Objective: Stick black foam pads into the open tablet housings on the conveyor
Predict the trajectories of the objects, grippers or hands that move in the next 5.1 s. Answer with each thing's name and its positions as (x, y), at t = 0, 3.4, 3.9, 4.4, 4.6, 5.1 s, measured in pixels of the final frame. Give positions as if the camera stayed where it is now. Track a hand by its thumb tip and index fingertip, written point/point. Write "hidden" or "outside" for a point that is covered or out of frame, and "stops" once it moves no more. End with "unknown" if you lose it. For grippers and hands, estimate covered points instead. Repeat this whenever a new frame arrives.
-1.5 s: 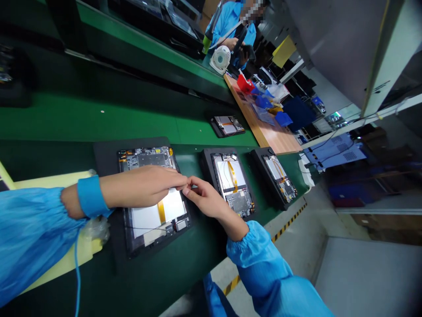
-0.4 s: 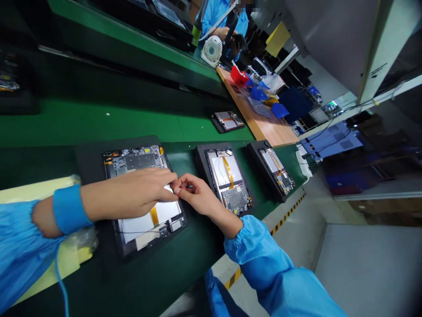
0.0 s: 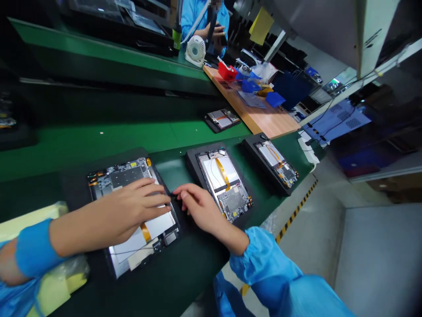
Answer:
open tablet housing on black foam tray: (133, 214) (133, 214) (133, 214) (61, 136) (70, 137) (101, 161)
open tablet housing with orange ribbon cable: (222, 119) (226, 101) (220, 88) (63, 106) (68, 112) (78, 115)
right hand: (179, 192)/(172, 194) (239, 101)/(243, 102) (240, 83)/(238, 86) (109, 94)/(115, 98) (114, 102)/(120, 102) (138, 102)/(142, 104)

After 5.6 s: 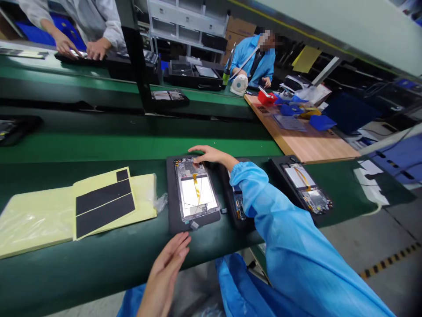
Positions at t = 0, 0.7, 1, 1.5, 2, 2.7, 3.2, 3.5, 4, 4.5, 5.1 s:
left hand: (185, 248)/(182, 235) (195, 221)/(198, 212) (210, 227)/(216, 215) (205, 217)/(212, 216) (200, 210)/(207, 209) (190, 212)/(204, 210) (188, 212)/(205, 204) (188, 213)/(205, 204) (188, 213)/(204, 205) (189, 211)/(206, 200) (195, 212)/(205, 204)
right hand: (195, 162)/(189, 153) (211, 205)/(209, 190) (208, 223)/(206, 221) (212, 214)/(211, 215) (210, 211)/(212, 214) (210, 211)/(211, 216) (208, 210)/(211, 216) (209, 208)/(212, 217) (209, 212)/(212, 217) (210, 212)/(202, 209) (212, 217)/(205, 213)

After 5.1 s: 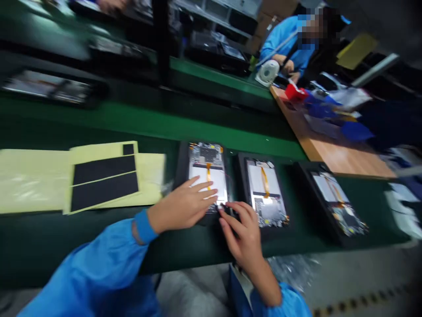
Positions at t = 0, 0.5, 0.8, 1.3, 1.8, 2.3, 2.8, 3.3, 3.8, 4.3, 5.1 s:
yellow backing sheet with black foam pads: (104, 177) (104, 177) (116, 169) (124, 196) (121, 197) (121, 197) (121, 197) (121, 197) (118, 204) (107, 197) (145, 202)
small black foam pad: (129, 149) (129, 149) (129, 149) (129, 149) (129, 149) (129, 149) (133, 173) (100, 168) (86, 161) (172, 147) (239, 212)
left hand: (205, 208)/(216, 201) (186, 217)/(196, 206) (113, 173)/(114, 159) (123, 181)/(126, 164) (124, 183)/(124, 165) (124, 183)/(122, 165) (125, 184)/(122, 166) (116, 182)/(124, 165) (116, 184)/(131, 173) (108, 176)/(113, 159) (213, 200)/(213, 207)
right hand: (224, 218)/(217, 212) (154, 182)/(145, 181) (125, 143)/(119, 139) (137, 165)/(128, 166) (135, 166)/(132, 170) (135, 168)/(129, 170) (131, 161)/(133, 168) (107, 178)/(106, 185) (101, 172)/(86, 166) (173, 155)/(175, 149) (259, 226)/(242, 216)

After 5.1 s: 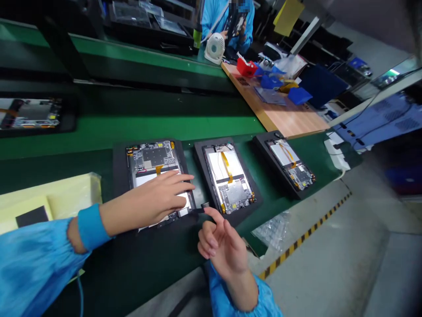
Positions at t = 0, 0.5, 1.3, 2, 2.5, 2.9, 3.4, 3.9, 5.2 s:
small black foam pad: (198, 211) (199, 205) (186, 205) (183, 206) (186, 204) (186, 204) (188, 202) (189, 204) (191, 205)
left hand: (176, 203)/(178, 211) (185, 202)/(189, 205) (191, 198)/(186, 203) (192, 196)/(186, 203) (192, 197)/(186, 203) (188, 197)/(185, 203) (183, 204)/(187, 202) (183, 202)/(188, 203) (192, 197)/(188, 202)
right hand: (223, 218)/(206, 212) (225, 213)/(204, 207) (214, 213)/(190, 205) (211, 212)/(185, 208) (210, 217)/(190, 207) (210, 219)/(191, 205) (211, 220)/(192, 204) (192, 211)/(190, 207) (191, 208)/(188, 208)

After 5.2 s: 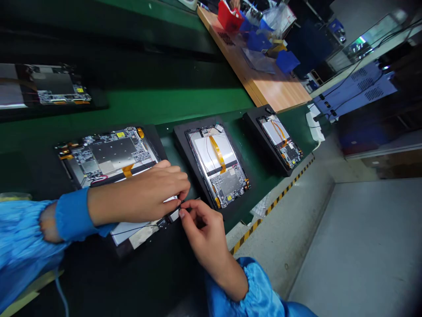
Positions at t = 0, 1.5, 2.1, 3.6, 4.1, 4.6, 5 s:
small black foam pad: (180, 208) (179, 202) (177, 190) hidden hidden hidden hidden
left hand: (180, 198)/(176, 204) (179, 190)/(175, 198) (175, 175)/(162, 178) (155, 153)/(159, 159) (156, 203)/(167, 209) (155, 211)/(166, 213) (148, 215)/(171, 213)
right hand: (181, 211)/(177, 210) (182, 222)/(176, 206) (179, 203)/(175, 191) (176, 184)/(162, 177) stops

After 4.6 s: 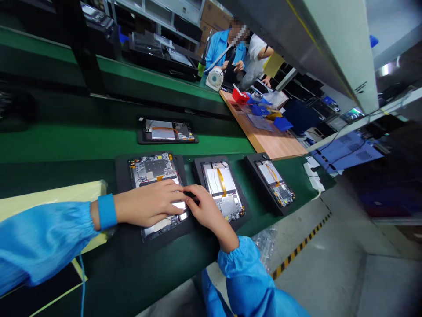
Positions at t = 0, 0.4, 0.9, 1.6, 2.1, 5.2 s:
left hand: (173, 211)/(178, 216) (168, 212)/(182, 216) (169, 209)/(183, 215) (170, 208)/(181, 211) (172, 197)/(183, 199) (189, 202)/(192, 192)
right hand: (187, 198)/(178, 191) (186, 199)/(178, 191) (186, 199)/(177, 191) (186, 197)/(178, 190) (181, 189)/(180, 187) (20, 197)/(35, 203)

